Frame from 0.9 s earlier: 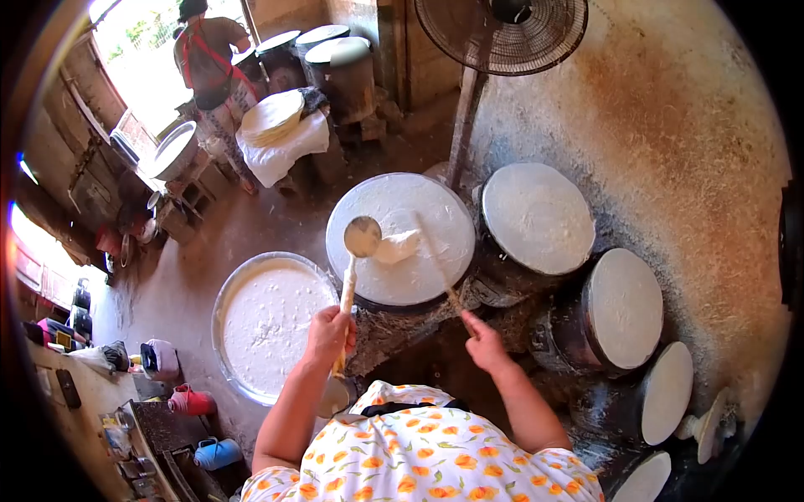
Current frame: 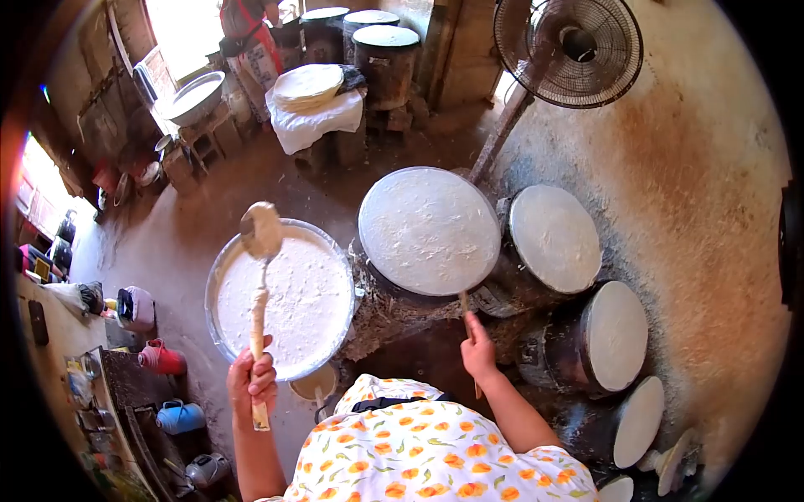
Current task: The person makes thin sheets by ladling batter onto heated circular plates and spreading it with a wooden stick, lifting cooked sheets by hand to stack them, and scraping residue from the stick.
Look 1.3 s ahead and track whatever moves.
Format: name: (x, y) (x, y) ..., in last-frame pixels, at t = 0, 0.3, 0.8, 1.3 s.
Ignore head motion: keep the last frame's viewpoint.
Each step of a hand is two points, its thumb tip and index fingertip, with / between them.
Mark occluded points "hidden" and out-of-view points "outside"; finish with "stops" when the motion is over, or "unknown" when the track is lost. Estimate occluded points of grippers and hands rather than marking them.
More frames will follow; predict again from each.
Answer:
metal ladle with wooden handle: (260, 305) (263, 335) (284, 341) (320, 341)
long wooden spreading stick: (466, 311) (463, 308) (402, 336) (575, 360)
left hand: (246, 354)/(267, 339) (256, 359)/(269, 353) (276, 353)/(285, 353) (347, 349)/(353, 353)
right hand: (469, 338)/(470, 312) (467, 326)/(465, 299) (443, 398)/(431, 374) (543, 418)/(562, 401)

